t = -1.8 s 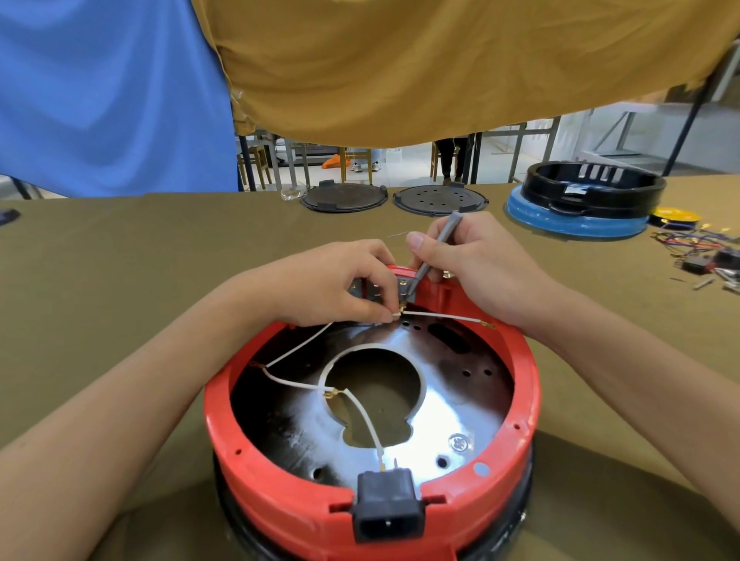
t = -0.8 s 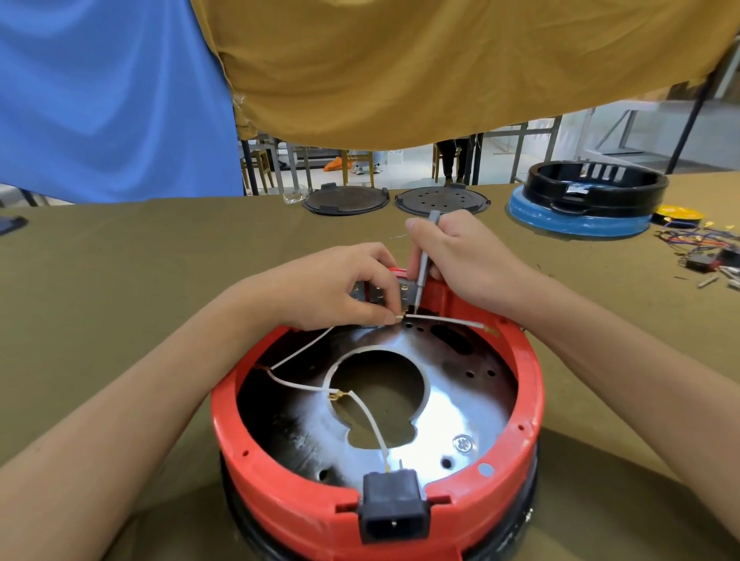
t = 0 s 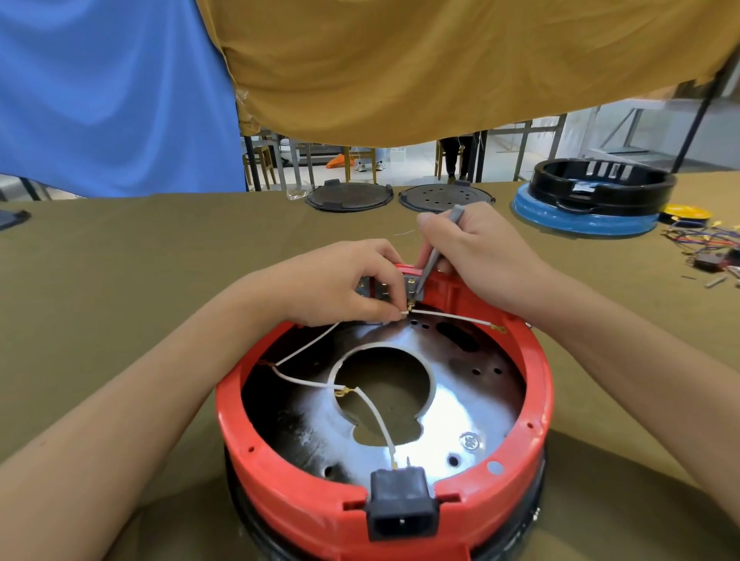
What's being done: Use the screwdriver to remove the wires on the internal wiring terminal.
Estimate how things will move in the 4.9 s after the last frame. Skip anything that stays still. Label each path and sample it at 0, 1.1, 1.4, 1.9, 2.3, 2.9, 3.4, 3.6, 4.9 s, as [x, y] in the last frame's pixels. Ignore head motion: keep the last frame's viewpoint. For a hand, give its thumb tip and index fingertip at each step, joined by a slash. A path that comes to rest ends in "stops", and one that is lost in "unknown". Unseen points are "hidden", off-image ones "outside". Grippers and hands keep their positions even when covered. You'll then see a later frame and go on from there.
gray screwdriver: [435, 254] [435, 255] [441, 251] [433, 254] [410, 261] [400, 254] stops
left hand: [403, 317]/[407, 318] [402, 318]/[404, 321] [391, 292]/[400, 288] [332, 306]/[337, 292] [354, 326]/[362, 321] [357, 327]/[376, 320] [360, 325]/[377, 323] [372, 323]/[372, 323] [382, 322]/[370, 322]
right hand: [422, 211]/[422, 269] [420, 207]/[415, 270] [425, 204]/[424, 262] [408, 216]/[411, 269] [378, 248]/[389, 275] [373, 220]/[381, 272] [380, 218]/[381, 269] [376, 221]/[383, 272] [354, 250]/[394, 263]

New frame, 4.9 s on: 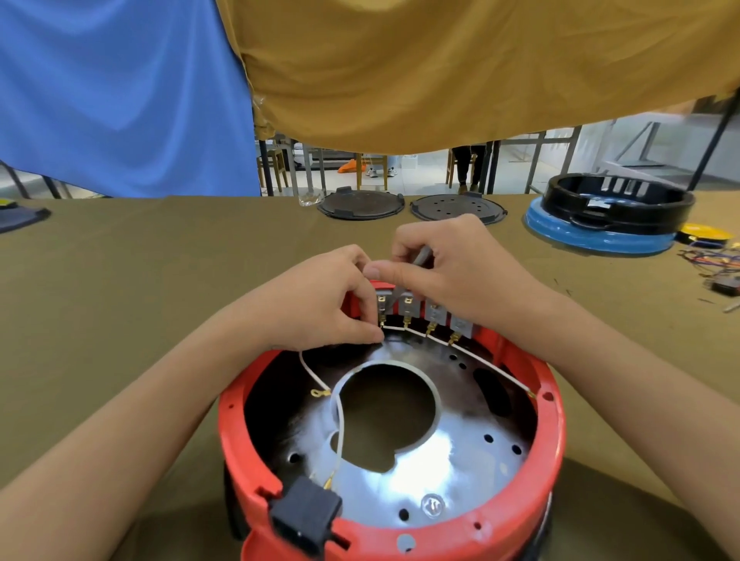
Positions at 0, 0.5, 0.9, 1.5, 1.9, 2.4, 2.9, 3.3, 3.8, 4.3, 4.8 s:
gray screwdriver: [410, 271] [401, 266] [407, 273] [439, 261] [432, 284] [431, 272] [431, 282] [451, 288] [470, 266] [444, 272] [425, 280]
red round cooker base with wiring: [391, 421] [391, 421] [391, 421] [391, 421] [391, 421] [391, 421] [391, 421] [391, 421] [374, 425] [368, 422] [370, 428]
left hand: [390, 336]/[378, 336] [389, 336]/[376, 335] [389, 336]/[379, 333] [392, 338]/[374, 327] [392, 339]/[403, 332] [393, 336]/[402, 334] [399, 338]/[401, 341] [400, 340]/[396, 342] [364, 315]/[386, 333] [385, 340]/[394, 329] [377, 336]/[386, 332]
right hand: [365, 264]/[404, 277] [377, 205]/[414, 256] [386, 204]/[420, 258] [417, 191]/[435, 259] [401, 236]/[446, 275] [407, 214]/[426, 270] [414, 228]/[421, 281] [437, 187]/[443, 263] [449, 195]/[458, 254] [426, 287]/[432, 276] [402, 288]/[406, 289]

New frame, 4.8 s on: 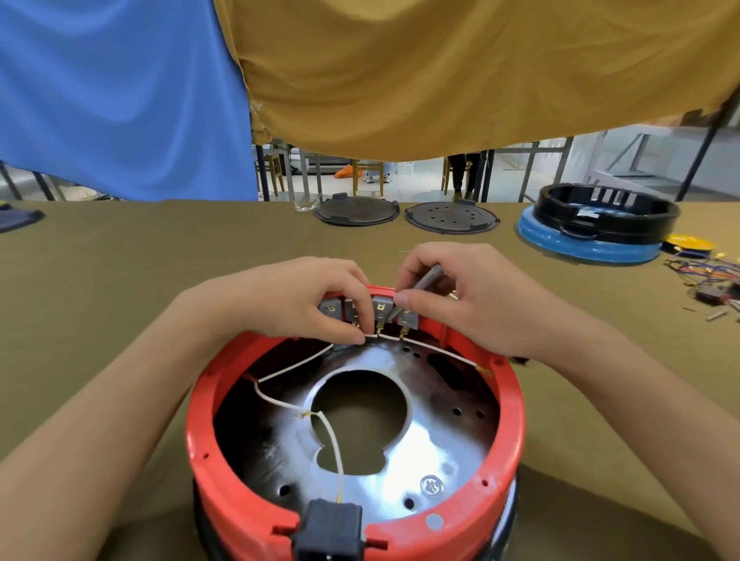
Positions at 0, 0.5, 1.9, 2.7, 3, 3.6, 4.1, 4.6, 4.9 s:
right hand: [395, 295]/[398, 295] [397, 285]/[402, 291] [391, 241]/[396, 284] [398, 248]/[394, 292] [399, 249]/[389, 294] [398, 232]/[404, 288] [385, 245]/[405, 287] [370, 258]/[402, 290] [364, 286]/[411, 306]

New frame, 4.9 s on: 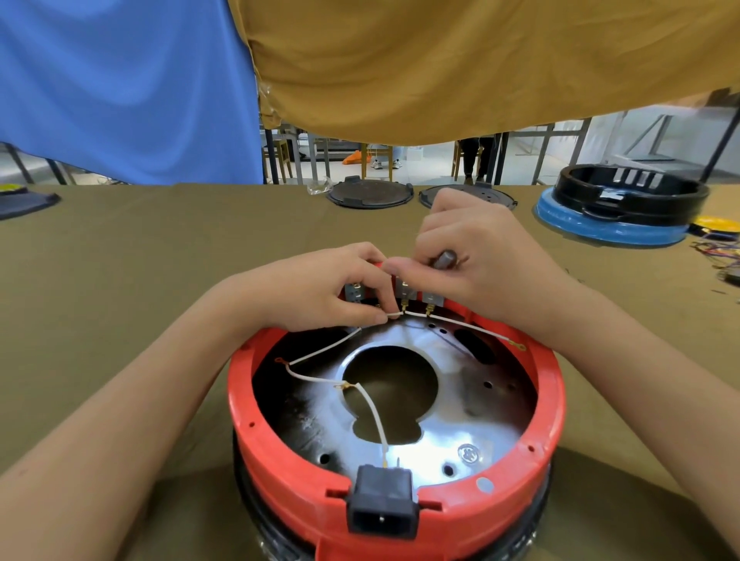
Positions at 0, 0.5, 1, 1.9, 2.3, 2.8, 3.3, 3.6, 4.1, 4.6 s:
gray screwdriver: [437, 265] [434, 258] [433, 255] [431, 259] [434, 253] [435, 256] [438, 250] [433, 257] [436, 253] [438, 259]
right hand: [388, 263]/[436, 284] [407, 223]/[428, 267] [407, 216]/[416, 267] [394, 237]/[441, 270] [411, 224]/[426, 261] [408, 225]/[423, 262] [402, 209]/[432, 255] [390, 244]/[435, 263] [407, 222]/[417, 273] [407, 226]/[422, 282]

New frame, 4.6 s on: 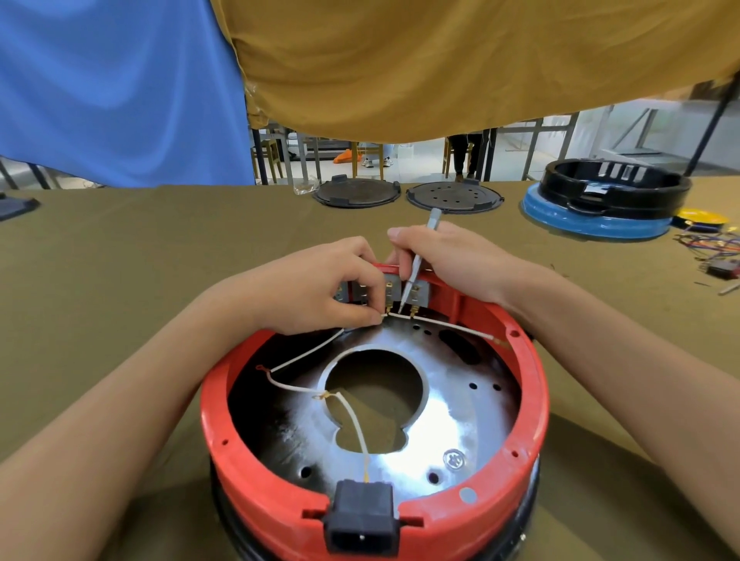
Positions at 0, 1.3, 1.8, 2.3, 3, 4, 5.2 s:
gray screwdriver: [419, 258] [453, 251] [455, 273] [455, 275] [450, 279] [448, 264] [453, 271]
left hand: [387, 322]/[384, 325] [391, 324]/[402, 322] [403, 327]/[405, 322] stops
right hand: [387, 225]/[403, 281] [403, 227]/[445, 258] [409, 280]/[437, 280] [410, 270]/[453, 278] [421, 250]/[460, 270] [433, 215]/[431, 280] [405, 213]/[445, 269]

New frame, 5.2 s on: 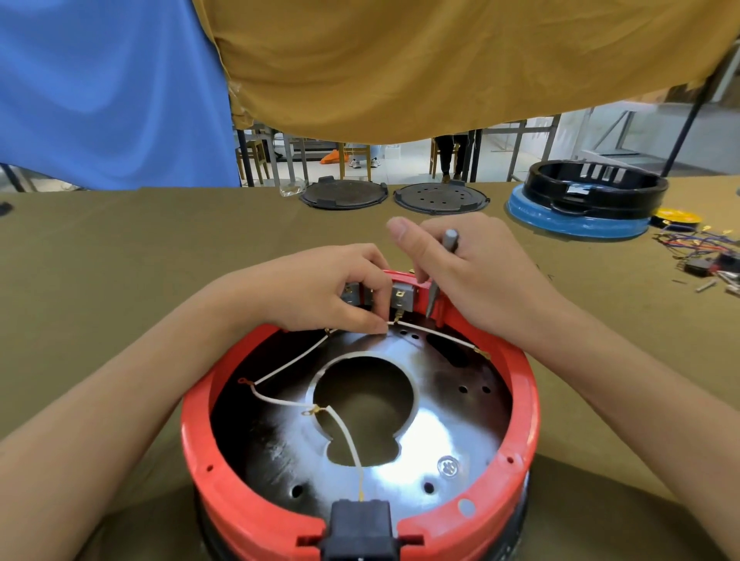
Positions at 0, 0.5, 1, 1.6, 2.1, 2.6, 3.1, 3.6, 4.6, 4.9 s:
right hand: [391, 216]/[432, 271] [382, 261]/[434, 286] [386, 232]/[439, 268] [411, 240]/[431, 274] [404, 222]/[434, 265] [386, 248]/[440, 276] [407, 242]/[444, 269] [420, 241]/[420, 267] [421, 235]/[431, 261] [405, 239]/[429, 265]

